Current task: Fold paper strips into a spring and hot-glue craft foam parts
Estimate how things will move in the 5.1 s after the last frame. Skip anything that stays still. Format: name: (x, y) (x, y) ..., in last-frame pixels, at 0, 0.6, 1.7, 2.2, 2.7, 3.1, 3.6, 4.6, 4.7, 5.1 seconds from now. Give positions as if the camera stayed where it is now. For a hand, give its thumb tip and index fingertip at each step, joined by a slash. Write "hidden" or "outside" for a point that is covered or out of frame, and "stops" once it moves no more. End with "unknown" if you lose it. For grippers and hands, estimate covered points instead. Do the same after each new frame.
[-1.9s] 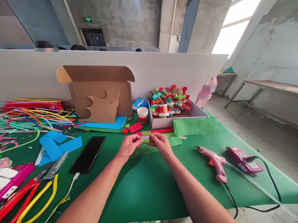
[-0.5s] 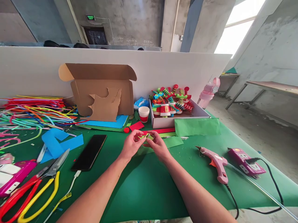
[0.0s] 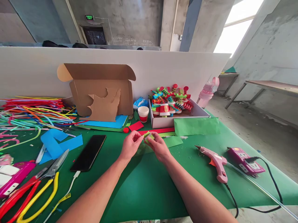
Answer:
pink hot glue gun: (216, 161) (216, 161) (216, 161) (210, 156) (197, 151) outside outside outside outside outside
short lime green paper strip: (146, 136) (147, 139) (200, 176) (281, 222) outside outside outside outside outside outside
small lavender tube: hidden (146, 134) (200, 169) (290, 217) outside outside outside outside outside outside
left hand: (145, 135)/(142, 138) (145, 137)/(143, 139) (186, 160)/(182, 160) (231, 182)/(218, 157) (202, 164)/(202, 155) outside unknown
right hand: (147, 137)/(149, 134) (152, 133)/(154, 134) (201, 178)/(198, 177) unknown

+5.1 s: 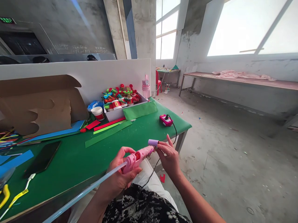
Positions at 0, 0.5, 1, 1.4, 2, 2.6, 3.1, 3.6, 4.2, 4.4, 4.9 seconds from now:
pink hot glue gun: (135, 159) (134, 159) (134, 158) (134, 157) (131, 154) (144, 117) (147, 121) stops
short lime green paper strip: (155, 148) (155, 148) (156, 148) (156, 148) (155, 149) (203, 140) (152, 137) (90, 120) (91, 127) (90, 127) (91, 125)
small lavender tube: (153, 142) (154, 143) (155, 142) (155, 142) (156, 142) (211, 135) (157, 129) (121, 125) (91, 122) stops
left hand: (145, 166)/(134, 156) (144, 165)/(133, 156) (143, 164)/(132, 155) (143, 162)/(132, 155) (140, 158)/(129, 152) (144, 121)/(145, 115) (137, 124)/(137, 121) (79, 124)/(82, 127) (96, 128)/(94, 129) (96, 128)/(94, 131) (84, 124)/(85, 124)
right hand: (155, 147)/(152, 148) (156, 147)/(153, 148) (157, 147)/(153, 147) (158, 147)/(154, 147) (158, 147)/(155, 148) (209, 142)/(209, 139) (155, 138)/(156, 135) (90, 119)/(93, 123) (90, 125)/(92, 126) (87, 127)/(89, 127) (90, 125)/(93, 125)

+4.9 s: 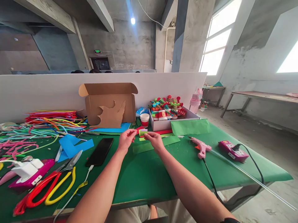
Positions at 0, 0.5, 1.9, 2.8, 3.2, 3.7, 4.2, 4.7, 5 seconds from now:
left hand: (138, 131)/(137, 131) (142, 135)/(140, 133) (141, 133)/(139, 134) (141, 134)/(139, 135) (142, 133)/(140, 136) (142, 133)/(140, 136) (137, 131)/(136, 133) (138, 131)/(138, 131) (143, 135)/(141, 137)
right hand: (143, 133)/(144, 134) (144, 133)/(143, 134) (140, 135)/(141, 137) (143, 132)/(144, 135) (141, 135)/(143, 136) (142, 132)/(143, 135) (147, 128)/(146, 134) (145, 130)/(140, 138) (144, 133)/(147, 136)

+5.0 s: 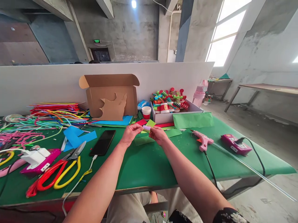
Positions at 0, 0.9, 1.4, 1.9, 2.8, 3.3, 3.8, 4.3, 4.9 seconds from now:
short lime green paper strip: (150, 124) (143, 129) (144, 131) (145, 130) (141, 127) (145, 131) (143, 127) (144, 127) (146, 129)
right hand: (146, 126)/(149, 129) (147, 131)/(141, 128) (147, 131)/(141, 128) (146, 131)/(142, 128) (149, 127)/(148, 126) (146, 126)/(146, 125) (143, 129)/(144, 126) stops

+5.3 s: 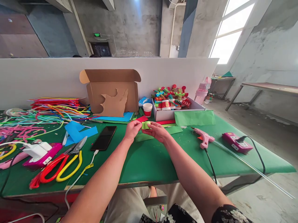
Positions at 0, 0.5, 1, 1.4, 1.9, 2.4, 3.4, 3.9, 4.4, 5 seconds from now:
pink hot glue gun: (204, 137) (204, 137) (204, 137) (207, 136) (207, 135) hidden (176, 172) (178, 177) (181, 183) (181, 187)
short lime green paper strip: (146, 125) (146, 126) (147, 127) (149, 126) (149, 128) (167, 174) (212, 168) (206, 167) (209, 170) (202, 177)
left hand: (142, 123)/(142, 126) (140, 122)/(140, 124) (201, 144)/(200, 145) (210, 147)/(205, 134) (210, 145)/(204, 129) unknown
right hand: (146, 123)/(145, 123) (145, 124)/(145, 124) (146, 124)/(148, 125) (148, 124)/(148, 125) (149, 127)/(148, 127) (171, 175)/(161, 164) (222, 169)/(208, 161) (213, 168)/(203, 161) (219, 172)/(205, 162) (210, 181)/(198, 166)

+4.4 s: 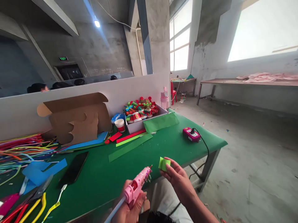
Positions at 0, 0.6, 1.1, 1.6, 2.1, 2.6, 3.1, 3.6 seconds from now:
pink hot glue gun: (137, 185) (137, 188) (140, 189) stops
short lime green paper strip: (164, 164) (160, 172) (161, 174) (160, 174) (161, 173) stops
left hand: (144, 188)/(139, 193) (145, 191)/(139, 186) (147, 195)/(139, 187) (147, 192)/(140, 186) (147, 194)/(141, 187) stops
right hand: (168, 163)/(165, 159) (162, 173)/(159, 163) (162, 176)/(158, 166) (161, 176)/(158, 166) (162, 175)/(159, 165) stops

